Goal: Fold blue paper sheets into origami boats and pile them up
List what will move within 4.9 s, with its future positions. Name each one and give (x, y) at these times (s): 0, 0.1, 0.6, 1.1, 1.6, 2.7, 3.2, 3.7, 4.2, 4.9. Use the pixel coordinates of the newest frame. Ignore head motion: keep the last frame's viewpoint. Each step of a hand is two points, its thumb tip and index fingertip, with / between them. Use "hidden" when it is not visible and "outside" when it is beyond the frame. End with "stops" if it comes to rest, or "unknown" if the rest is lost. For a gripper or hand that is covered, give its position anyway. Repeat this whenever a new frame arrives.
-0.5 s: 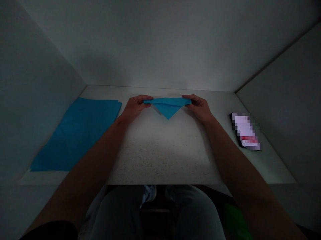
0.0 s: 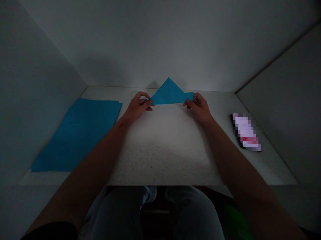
blue origami paper boat: (169, 94) (169, 95) (167, 97) (168, 94) (169, 97) (171, 98) (167, 109) (167, 99) (168, 100) (165, 103)
left hand: (155, 101)/(148, 99) (156, 102)/(150, 100) (156, 105)/(152, 101) (154, 103)/(150, 99) (155, 105)/(149, 105) (163, 109)/(158, 108) (167, 109)/(164, 111) (162, 104)/(158, 102) (158, 109)/(158, 101) (159, 101)/(157, 102)
right hand: (184, 101)/(187, 100) (184, 100)/(188, 98) (181, 103)/(186, 98) (180, 105)/(187, 101) (178, 109)/(186, 104) (175, 110)/(178, 103) (171, 116)/(165, 114) (176, 108)/(175, 102) (177, 108)/(179, 100) (175, 106)/(176, 105)

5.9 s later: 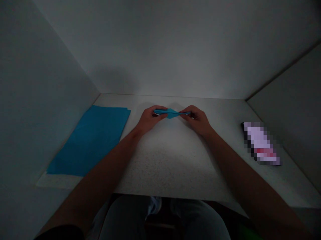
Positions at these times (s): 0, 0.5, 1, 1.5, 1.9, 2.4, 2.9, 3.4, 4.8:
blue origami paper boat: (172, 113) (175, 120) (175, 122) (175, 122) (176, 122) (174, 120) (174, 120) (173, 117) (172, 111)
left hand: (168, 115)/(166, 110) (174, 127)/(174, 118) (174, 122)/(176, 119) (174, 122)/(176, 121) (174, 124)/(176, 119) (171, 124)/(173, 123) (171, 125)/(172, 123) (169, 120)/(170, 111) (169, 116)/(168, 109)
right hand: (180, 115)/(180, 113) (179, 114)/(180, 112) (173, 123)/(173, 111) (171, 130)/(171, 113) (172, 129)/(171, 112) (172, 130)/(171, 113) (173, 128)/(171, 113) (176, 123)/(173, 107) (181, 113)/(179, 110)

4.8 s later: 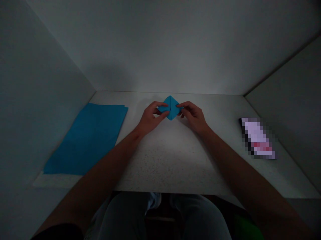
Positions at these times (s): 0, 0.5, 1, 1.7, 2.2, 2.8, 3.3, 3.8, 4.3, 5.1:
blue origami paper boat: (171, 108) (170, 116) (171, 109) (169, 104) (169, 108) (176, 114) (176, 113) (176, 113) (176, 113) (177, 118)
left hand: (167, 112)/(166, 106) (167, 108)/(165, 114) (161, 101)/(158, 107) (162, 103)/(156, 102) (168, 110)/(164, 110) (174, 114)/(173, 122) (171, 110)/(169, 122) (166, 106)/(166, 120) (163, 104)/(164, 119) (154, 109)/(158, 119)
right hand: (179, 110)/(177, 107) (176, 111)/(178, 114) (180, 106)/(184, 109) (184, 104)/(189, 107) (183, 108)/(188, 110) (179, 111)/(182, 122) (183, 106)/(183, 119) (186, 104)/(185, 118) (186, 103)/(184, 119) (197, 110)/(193, 125)

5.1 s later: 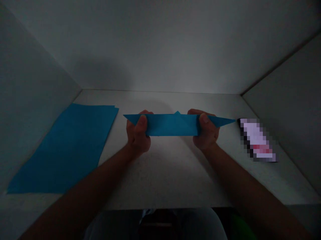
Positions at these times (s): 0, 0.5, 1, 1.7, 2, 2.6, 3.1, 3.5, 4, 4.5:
blue origami paper boat: (175, 125) (174, 124) (174, 124) (174, 124) (174, 124) (166, 113) (192, 103) (217, 104) (220, 105) (220, 105)
blue paper sheet: (68, 145) (68, 145) (68, 145) (68, 145) (68, 145) (68, 145) (68, 145) (68, 145) (68, 145) (79, 142)
left hand: (146, 111)/(152, 122) (149, 107)/(149, 129) (148, 107)/(150, 128) (148, 108)/(150, 128) (148, 108)/(151, 128) (138, 103)/(142, 117) (134, 100)/(153, 116) (156, 108)/(160, 123) (167, 122)/(165, 123) (166, 123)/(167, 126)
right hand: (197, 112)/(192, 128) (198, 110)/(194, 130) (197, 111)/(194, 130) (200, 110)/(192, 129) (199, 109)/(192, 129) (190, 108)/(195, 103) (211, 112)/(218, 108) (238, 100)/(241, 104) (131, 115)/(130, 113) (116, 117)/(118, 114)

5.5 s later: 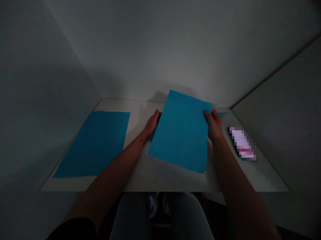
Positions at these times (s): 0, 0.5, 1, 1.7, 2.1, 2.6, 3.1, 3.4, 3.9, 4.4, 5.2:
blue paper sheet: (182, 131) (175, 124) (177, 117) (179, 128) (177, 128) (177, 129) (175, 125) (173, 117) (177, 122) (181, 129) (176, 134)
right hand: (205, 111)/(207, 113) (189, 121)/(190, 119) (191, 119)/(194, 120) (196, 115)/(194, 118) (195, 115)/(191, 116) (190, 119)/(191, 113) (189, 122)/(191, 121) (190, 120)/(191, 121) (192, 118)/(193, 118) (187, 122)/(186, 117) (179, 133)/(181, 125)

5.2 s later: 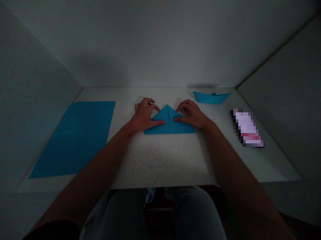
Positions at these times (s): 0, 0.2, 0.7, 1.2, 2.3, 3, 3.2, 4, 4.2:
blue paper sheet: (169, 122) (169, 122) (172, 109) (173, 106) (167, 105) (169, 102) (168, 102) (168, 101) (171, 101)
left hand: (164, 124)/(158, 111) (164, 122)/(157, 115) (158, 110)/(156, 99) (161, 118)/(161, 101) (150, 98)/(148, 106) (156, 106)/(155, 101) (157, 109)/(153, 98) (148, 99)/(152, 95) (152, 104)/(153, 96)
right hand: (173, 121)/(176, 112) (173, 121)/(179, 113) (181, 105)/(181, 100) (184, 102)/(183, 100) (180, 105)/(183, 110) (183, 103)/(183, 97) (181, 107)/(182, 96) (187, 98)/(187, 100) (191, 95)/(191, 101)

